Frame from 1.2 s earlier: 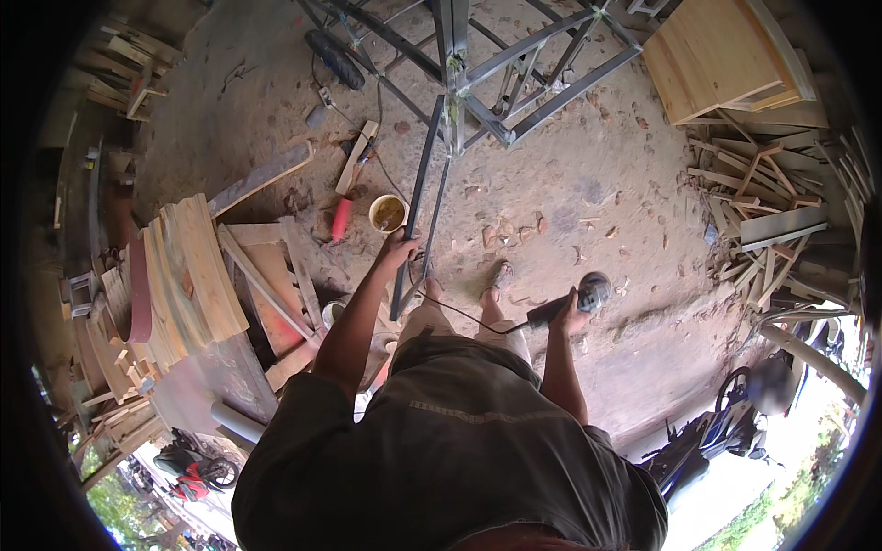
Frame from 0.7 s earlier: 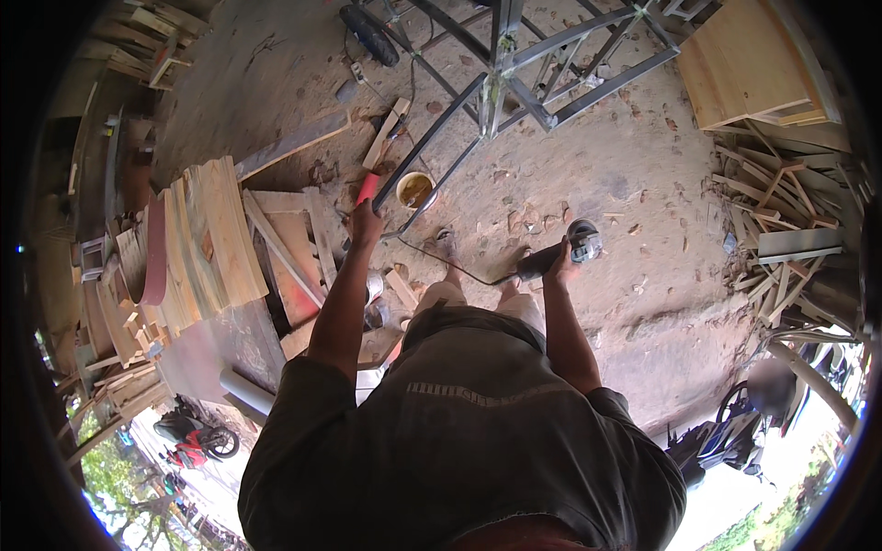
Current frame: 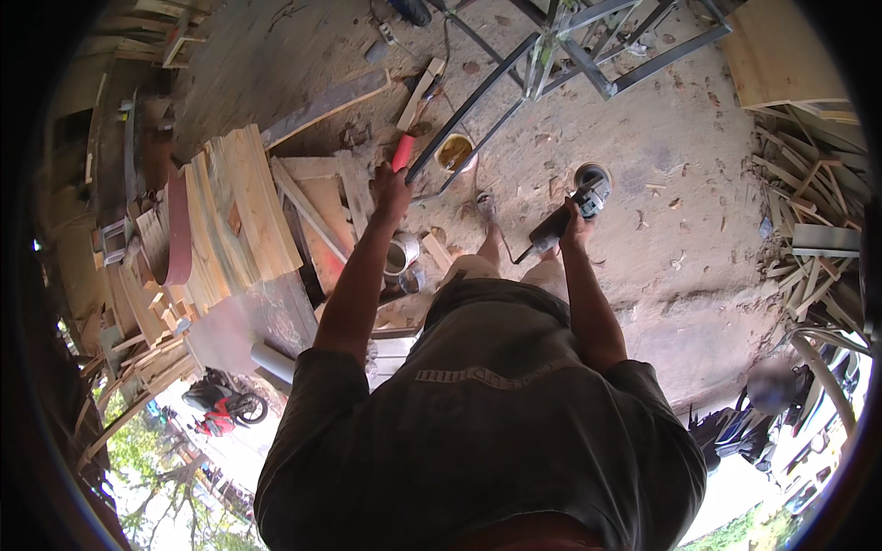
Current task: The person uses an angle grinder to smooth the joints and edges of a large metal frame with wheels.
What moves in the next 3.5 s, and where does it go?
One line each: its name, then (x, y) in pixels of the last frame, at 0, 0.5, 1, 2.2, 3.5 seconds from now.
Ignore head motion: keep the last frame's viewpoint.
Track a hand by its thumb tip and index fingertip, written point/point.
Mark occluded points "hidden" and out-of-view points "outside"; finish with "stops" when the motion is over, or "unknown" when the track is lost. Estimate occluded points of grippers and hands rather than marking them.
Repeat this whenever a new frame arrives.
angle grinder: (571, 212) (636, 243) (643, 266) (663, 296) (741, 233)
hinged metal gate of the wheeled frame: (471, 99) outside stops
left hand: (412, 186)/(404, 173) (393, 126)/(372, 105) (449, 183)/(441, 174) (537, 137)/(535, 114) (717, 75)/(700, 41)
right hand: (570, 200)/(585, 198) (647, 231)/(647, 230) (664, 263)/(654, 260) (691, 314)/(685, 291) (765, 247)/(753, 222)

